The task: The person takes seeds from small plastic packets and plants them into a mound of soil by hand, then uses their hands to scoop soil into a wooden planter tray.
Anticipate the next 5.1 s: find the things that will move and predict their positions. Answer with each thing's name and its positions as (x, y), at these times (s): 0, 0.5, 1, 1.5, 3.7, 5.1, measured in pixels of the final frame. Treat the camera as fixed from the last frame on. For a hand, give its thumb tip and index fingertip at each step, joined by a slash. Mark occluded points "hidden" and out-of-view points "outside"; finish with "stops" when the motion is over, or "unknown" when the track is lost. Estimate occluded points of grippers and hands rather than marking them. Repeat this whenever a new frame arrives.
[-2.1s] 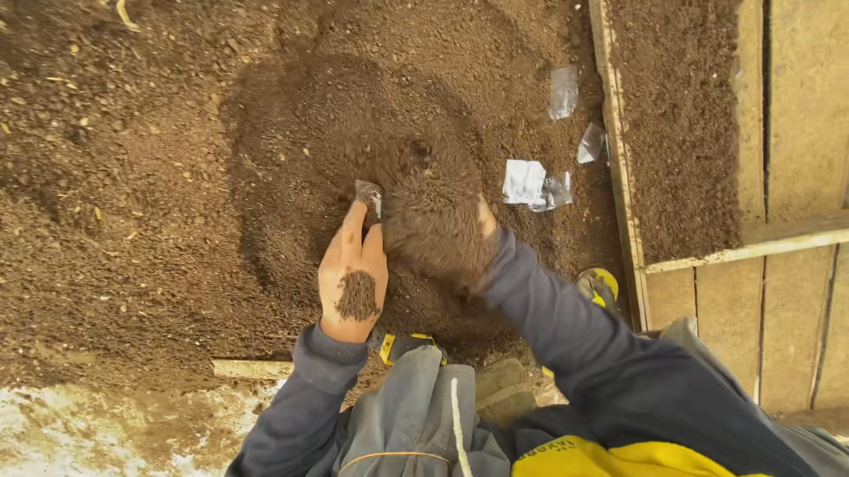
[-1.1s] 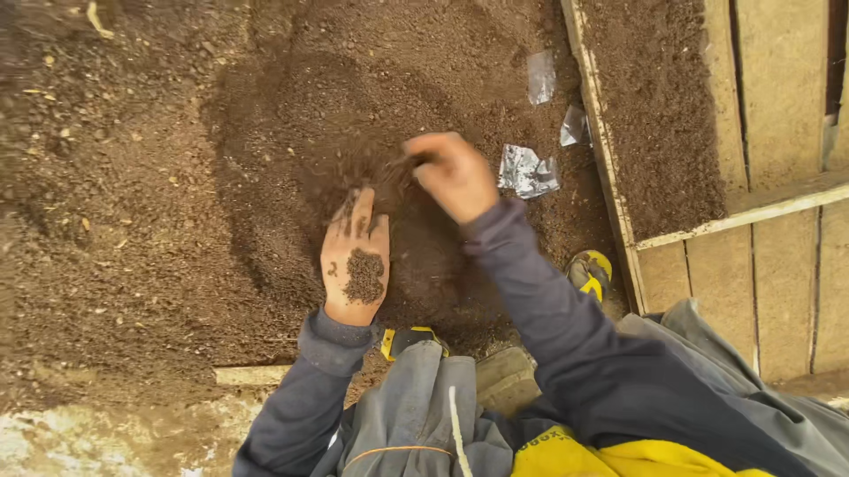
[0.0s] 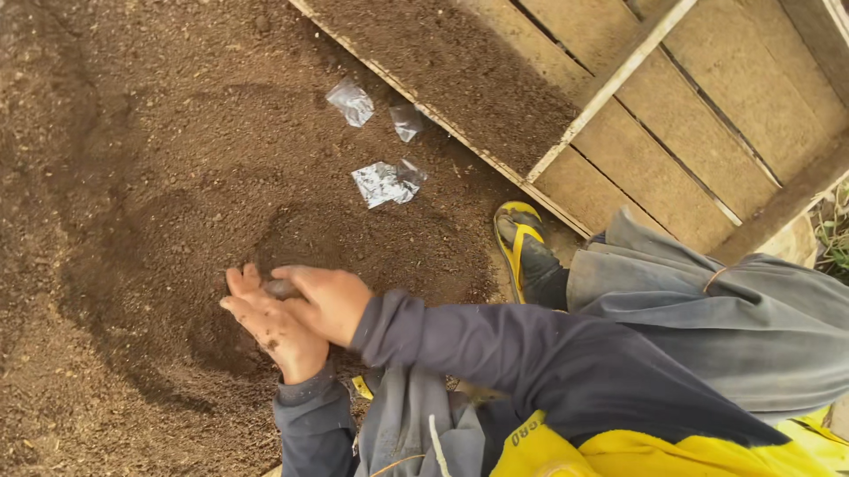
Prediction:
small clear plastic bag: (280, 288) (563, 89) (586, 87) stops
small clear plastic bag: (407, 179) (407, 179) (407, 179) (402, 230) (217, 299) hidden
left hand: (230, 301)/(230, 262) (243, 307)/(269, 271) (273, 309)/(298, 273) (384, 259)/(366, 227) (206, 318)/(197, 304) (258, 315)/(247, 305)
right hand: (280, 304)/(272, 274) (589, 79)/(567, 83) (512, 110)/(494, 91) (397, 244)/(392, 236) (207, 261)/(164, 269) (254, 281)/(231, 273)

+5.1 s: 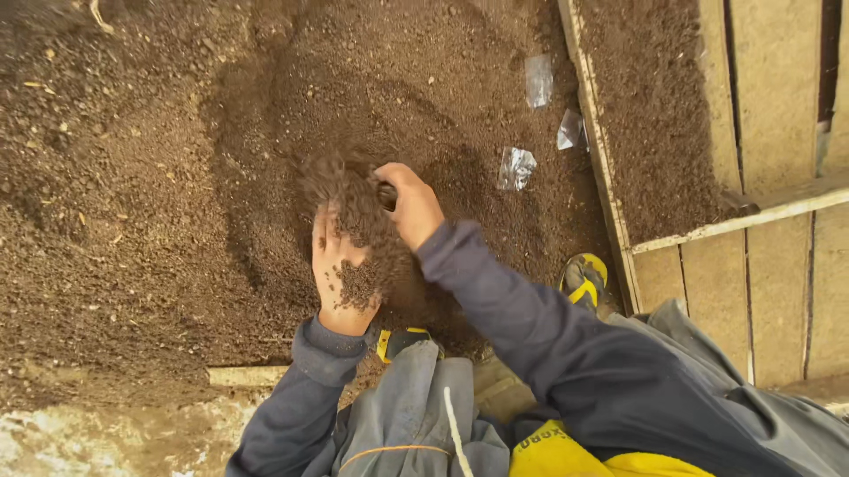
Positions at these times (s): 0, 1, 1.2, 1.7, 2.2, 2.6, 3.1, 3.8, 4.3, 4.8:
small clear plastic bag: hidden (375, 238) (409, 211) (755, 182) (738, 193) stops
small clear plastic bag: (516, 168) (516, 168) (516, 168) (516, 168) (516, 168) (483, 209) (443, 244) (423, 236) (404, 232) (396, 233)
left hand: (390, 231)/(378, 214) (344, 204)/(386, 195) (407, 217)/(408, 199) (491, 208)/(498, 189) (502, 215)/(515, 203) (503, 232)/(486, 193) (453, 236)/(456, 241) (441, 250)/(438, 246) (420, 253)/(419, 247) (419, 255)/(420, 246)
right hand: (390, 194)/(375, 173) (385, 242)/(379, 210) (424, 241)/(434, 195) (770, 192)/(756, 166) (690, 181)/(688, 161) (502, 192)/(502, 197) (441, 231)/(439, 222) (510, 207)/(514, 200) (490, 172)/(494, 153) (549, 250)/(534, 241)

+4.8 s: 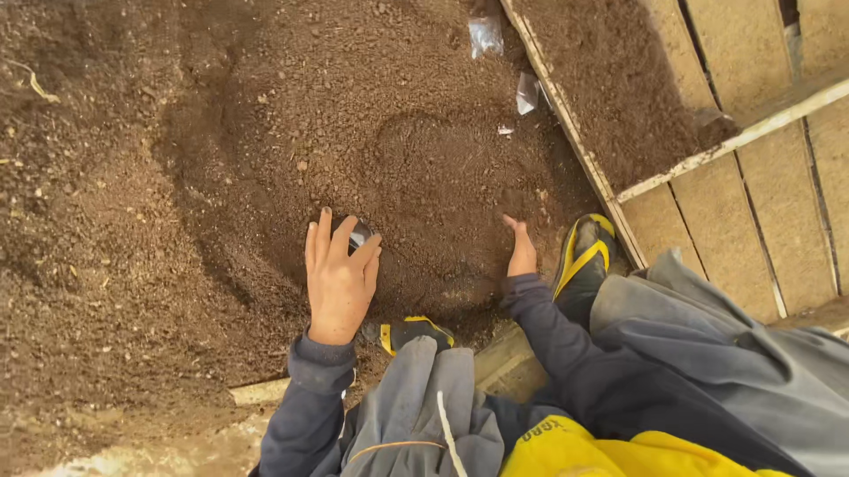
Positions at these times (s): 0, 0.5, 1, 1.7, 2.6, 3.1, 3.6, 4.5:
small clear plastic bag: (358, 238) (360, 245) (349, 245) (332, 245) (336, 210) (293, 195) (274, 169) hidden
left hand: (375, 253)/(376, 245) (377, 252)/(376, 245) (368, 259)/(361, 255) (353, 254)/(355, 236) (350, 221)/(348, 209) (321, 209)/(317, 200) (257, 209)/(255, 179) (350, 234)/(351, 214)
right hand: (519, 224)/(508, 219) (497, 214)/(492, 203) (510, 165)/(509, 145) (312, 173)/(310, 134) (399, 156)/(388, 142) (355, 41)/(319, 49) (293, 161)/(254, 140) (355, 198)/(344, 174)

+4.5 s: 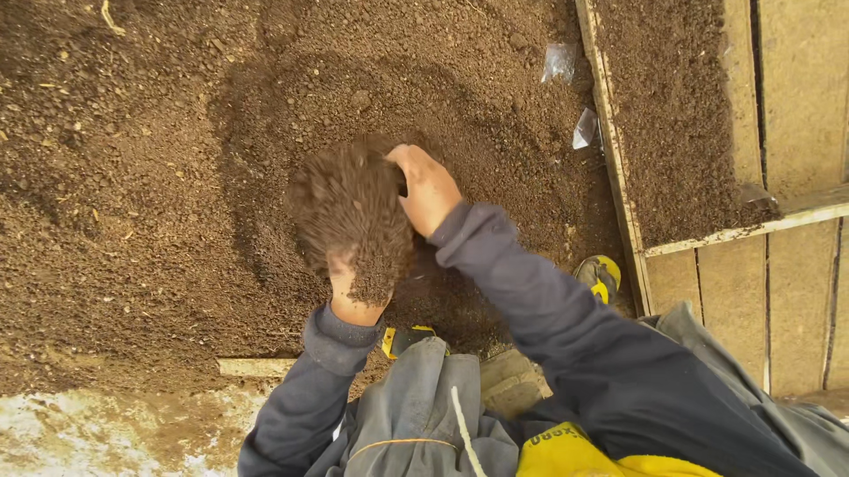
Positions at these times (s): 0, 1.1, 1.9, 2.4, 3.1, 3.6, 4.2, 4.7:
small clear plastic bag: hidden hidden (477, 224) (739, 183) (746, 192) stops
small clear plastic bag: (558, 62) (558, 62) (558, 62) (558, 62) (543, 66) (460, 233) (425, 251) (380, 204)
left hand: (388, 231)/(393, 210) (367, 235)/(369, 230) (430, 207)/(436, 173) (441, 201)/(475, 193) (456, 241)/(465, 221) (454, 239)/(448, 232) (422, 262)/(421, 274) (386, 226)/(385, 220)
right hand: (395, 191)/(390, 164) (389, 191)/(380, 160) (477, 236)/(481, 183) (746, 188)/(734, 178) (542, 71)/(550, 56) (470, 240)/(471, 188) (412, 236)/(410, 227) (475, 219)/(477, 180)

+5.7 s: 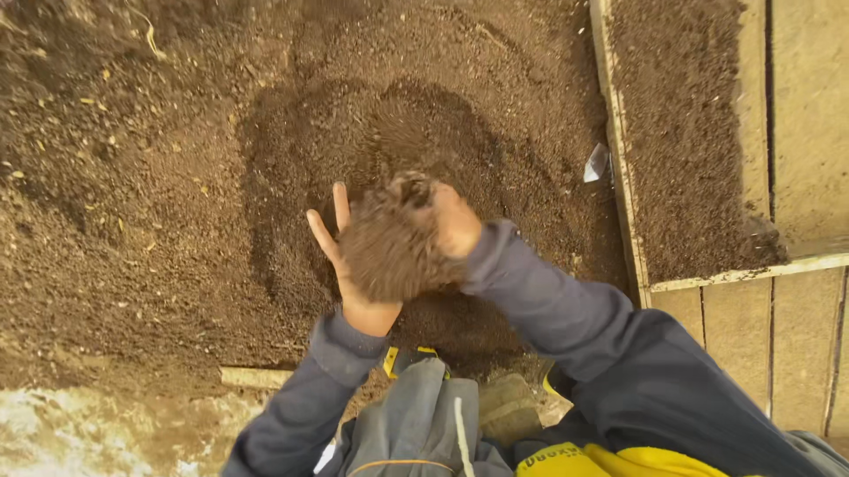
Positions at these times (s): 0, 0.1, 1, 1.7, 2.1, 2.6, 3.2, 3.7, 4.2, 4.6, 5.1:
small clear plastic bag: hidden hidden hidden hidden (407, 267) (547, 277) (765, 210) outside outside (790, 224) (781, 221)
left hand: (372, 234)/(380, 223) (328, 234)/(334, 203) (451, 256)/(446, 228) (392, 244)/(390, 225) (380, 227)/(415, 230) (505, 247)/(524, 233) (533, 259)/(551, 262) (459, 352)/(478, 318) (393, 421)/(414, 385) (396, 394)/(417, 369) (397, 406)/(413, 379)
right hand: (410, 179)/(392, 159) (391, 192)/(373, 170) (415, 217)/(418, 196) (411, 221)/(410, 191) (412, 269)/(401, 251) (543, 270)/(536, 252) (766, 220)/(743, 207) (848, 265)/(842, 241) outside (779, 218)/(743, 200) (767, 226)/(764, 203)

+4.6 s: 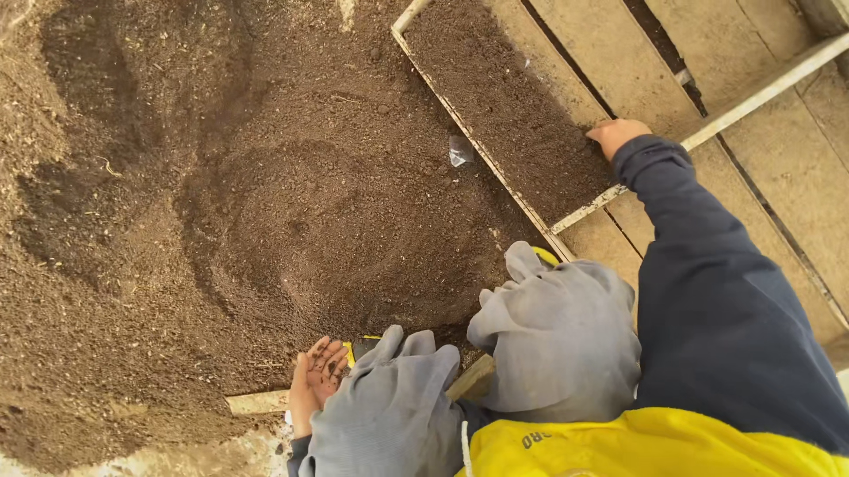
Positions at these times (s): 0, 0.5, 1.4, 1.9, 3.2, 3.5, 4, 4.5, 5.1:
small clear plastic bag: (459, 151) (459, 151) (363, 249) (341, 250) (326, 250) (330, 243) hidden hidden (304, 238)
left hand: (300, 354)/(326, 339) (298, 360)/(319, 344) (331, 235)/(335, 249) (298, 238)/(295, 238) (298, 254)/(296, 243) (305, 238)/(306, 243) (291, 249)/(292, 253) (265, 235)/(269, 232) (270, 258)/(270, 237)
right hand: (615, 138)/(588, 137) (576, 145)/(572, 130) (349, 232)/(348, 212) (320, 234)/(319, 231) (403, 224)/(415, 216) (370, 183)/(355, 186) (343, 174)/(337, 167) (267, 202)/(253, 189) (320, 236)/(320, 210)

